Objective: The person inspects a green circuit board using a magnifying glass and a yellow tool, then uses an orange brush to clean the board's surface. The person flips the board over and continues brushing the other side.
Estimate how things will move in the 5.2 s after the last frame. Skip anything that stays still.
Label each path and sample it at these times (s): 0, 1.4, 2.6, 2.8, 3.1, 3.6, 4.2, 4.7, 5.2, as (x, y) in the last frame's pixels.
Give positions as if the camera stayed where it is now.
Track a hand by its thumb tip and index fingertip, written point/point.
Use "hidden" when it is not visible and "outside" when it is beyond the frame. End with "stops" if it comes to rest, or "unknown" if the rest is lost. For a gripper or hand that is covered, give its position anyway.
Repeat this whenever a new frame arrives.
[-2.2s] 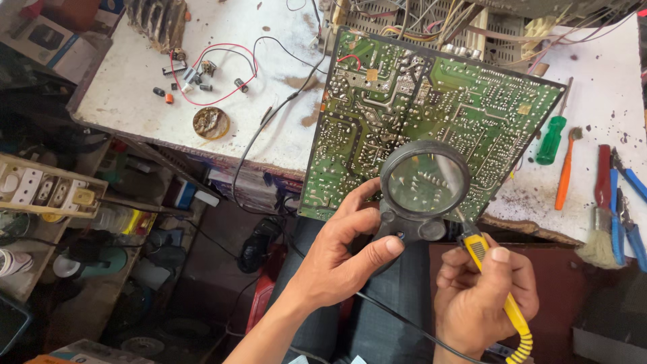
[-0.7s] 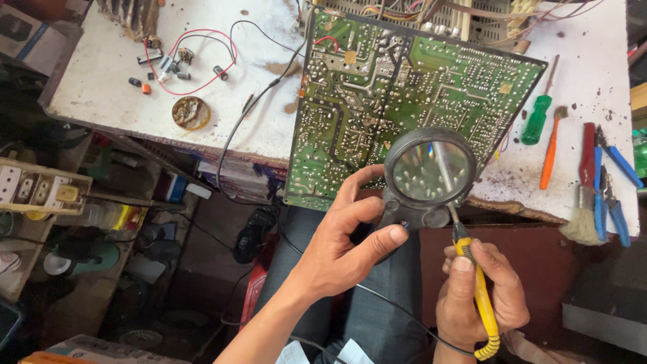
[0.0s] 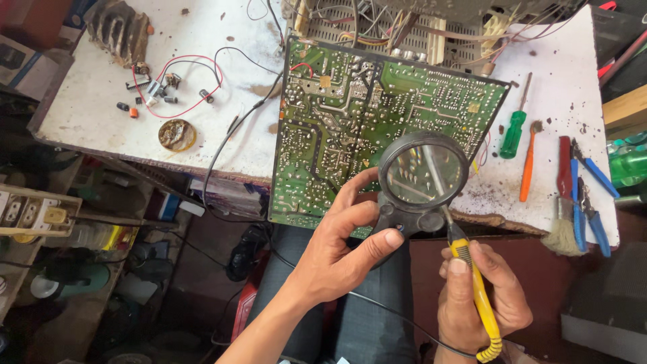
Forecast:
yellow soldering iron: (461, 254) (446, 253) stops
right hand: (458, 263)/(473, 252) (444, 259)/(456, 246) (440, 261)/(453, 248) (440, 261)/(452, 249) (439, 261)/(453, 248) (441, 261)/(454, 248) stops

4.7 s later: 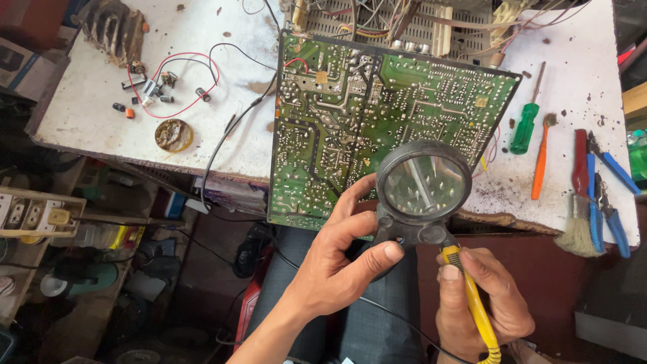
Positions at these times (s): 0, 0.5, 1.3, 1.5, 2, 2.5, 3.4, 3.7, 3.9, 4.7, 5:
black magnifying glass: (417, 209) (417, 208) (424, 205) (425, 206) (421, 206) (419, 207) (419, 208) (423, 208) (425, 208) (426, 214) (425, 220)
yellow soldering iron: (454, 260) (452, 260) (457, 259) (456, 257) (455, 252) (450, 255) (450, 255) (458, 258) (469, 262) (479, 268) (480, 268)
left hand: (399, 256)/(401, 229) (399, 255)/(394, 236) (409, 252)/(402, 236) (407, 253)/(401, 235) (404, 257)/(402, 235) (402, 254)/(402, 231) (402, 256)/(405, 229) (404, 259)/(408, 228) (407, 257)/(406, 232) (410, 260)/(406, 238) (408, 264)/(406, 243)
right hand: (452, 267)/(466, 254) (450, 268)/(464, 255) (454, 268)/(468, 253) (454, 264)/(466, 252) (451, 258)/(465, 247) (447, 262)/(459, 248) (448, 262)/(460, 247) (457, 266)/(467, 256) (468, 269)/(478, 262) (482, 278)/(488, 270) (484, 279)/(489, 270)

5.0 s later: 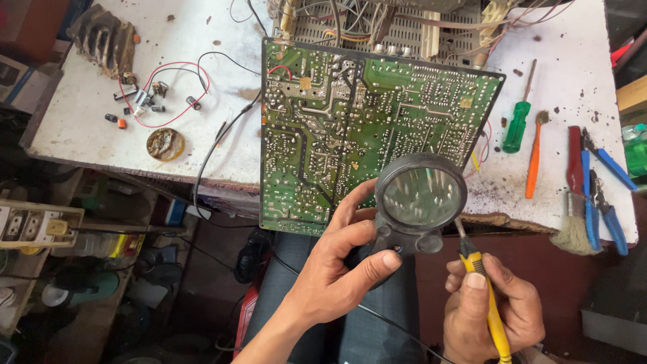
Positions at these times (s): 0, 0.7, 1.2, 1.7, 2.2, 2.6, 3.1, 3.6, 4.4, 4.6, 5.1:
black magnifying glass: (414, 218) (389, 229) (365, 224) (362, 221) (264, 231) (239, 231) (157, 262) (132, 254) (212, 200) (221, 199) (229, 204)
yellow soldering iron: (474, 266) (470, 269) (470, 269) (464, 266) (508, 262) (491, 219) (509, 266) (522, 294) (488, 265) (486, 258) (491, 245)
green circuit board: (369, 135) (369, 135) (369, 135) (369, 135) (369, 135) (380, 167) (338, 217) (309, 243) (333, 159) stops
left hand: (398, 263)/(397, 243) (376, 270)/(371, 260) (355, 263)/(362, 245) (350, 262)/(354, 248) (277, 257)/(284, 252) (242, 251)/(268, 247) (159, 285)/(198, 277) (137, 284)/(177, 276) (205, 231)/(239, 222) (219, 228)/(246, 217) (234, 229)/(255, 217)
right hand: (478, 277)/(484, 268) (476, 281)/(480, 272) (473, 282)/(478, 278) (468, 281)/(473, 277) (523, 292)/(504, 268) (445, 227)/(476, 214) (446, 272)/(487, 265) (447, 305)/(497, 282) (436, 264)/(479, 264) (434, 264)/(479, 268) (437, 254)/(485, 252)

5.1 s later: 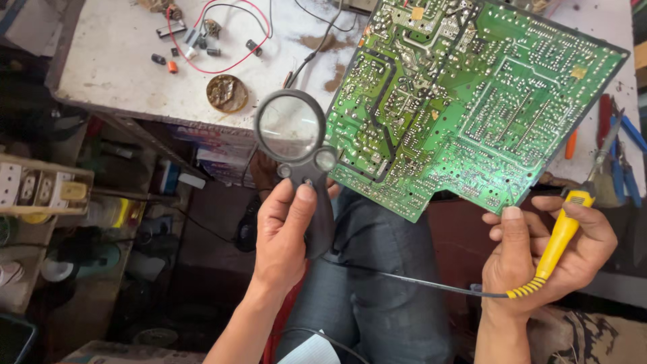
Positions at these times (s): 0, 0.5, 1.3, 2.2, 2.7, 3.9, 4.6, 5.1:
black magnifying glass: (300, 160) (416, 206) (442, 214) (443, 208) (442, 204) (155, 263) (148, 297) (217, 235)
yellow soldering iron: (576, 204) (613, 222) (575, 257) (553, 244) (550, 246) (256, 196) (188, 97) (139, 27)
left hand: (309, 187)/(326, 175) (405, 245)/(387, 239) (432, 256)/(424, 235) (433, 252)/(418, 242) (435, 251)/(421, 232) (191, 288)/(210, 268) (174, 316)/(183, 294) (257, 256)/(255, 241)
right hand: (511, 214)/(568, 212) (618, 254)/(601, 225) (595, 267)/(581, 253) (577, 244)/(561, 238) (575, 249)/(558, 248) (232, 250)/(233, 194) (110, 47)/(94, 2) (619, 128)/(619, 124)

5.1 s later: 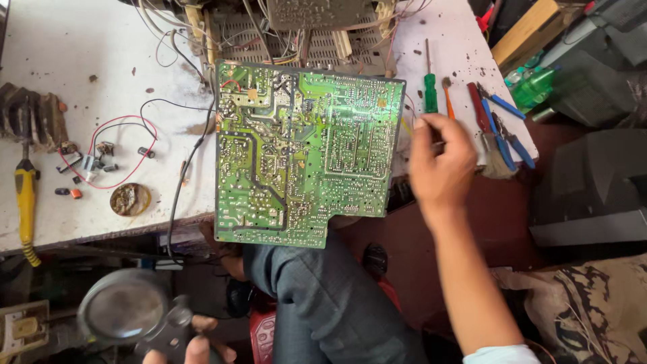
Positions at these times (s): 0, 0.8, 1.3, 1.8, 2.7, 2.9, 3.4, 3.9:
black magnifying glass: (154, 324) (158, 264) (249, 228) (279, 238) (344, 181) (351, 181) (365, 187) (361, 187)
green circuit board: (305, 152) (278, 143) (261, 145) stops
small yellow screwdriver: (407, 127) (392, 146) (414, 168) (389, 227) (408, 175) (390, 158) (375, 153) (376, 152)
left hand: (199, 328)/(197, 314) (201, 261)/(197, 246) (292, 246)/(279, 239) (341, 256)/(318, 245) (352, 216)/(336, 230) (357, 216)/(341, 214) (368, 226)/(355, 218) (366, 226)/(354, 218)
right hand: (421, 122)/(422, 118) (388, 158)/(383, 149) (421, 167)/(397, 170) (378, 240)/(371, 231) (387, 170)/(392, 165) (366, 155)/(375, 150) (345, 162)/(348, 139) (343, 163)/(349, 143)

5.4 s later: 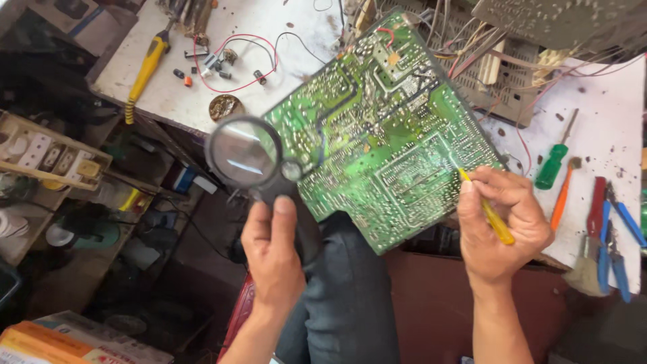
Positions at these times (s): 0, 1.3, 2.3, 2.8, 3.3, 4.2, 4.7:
black magnifying glass: (267, 180) (409, 242) (407, 242) (406, 241) (427, 236) (439, 213) (435, 209)
green circuit board: (379, 140) (367, 135) (365, 135) (365, 135) (362, 140) (363, 132) (362, 129)
small yellow screwdriver: (486, 207) (419, 235) (394, 221) (395, 220) (461, 230) (464, 196) (462, 191)
left hand: (286, 205)/(293, 211) (403, 282)/(405, 258) (399, 283)/(404, 257) (399, 281)/(404, 256) (420, 279)/(424, 251) (435, 256)/(441, 228) (431, 249)/(438, 220)
right hand: (466, 187)/(476, 193) (405, 224)/(419, 204) (383, 219)/(402, 200) (385, 214)/(401, 196) (427, 202)/(444, 194) (435, 181)/(454, 159) (431, 176)/(450, 158)

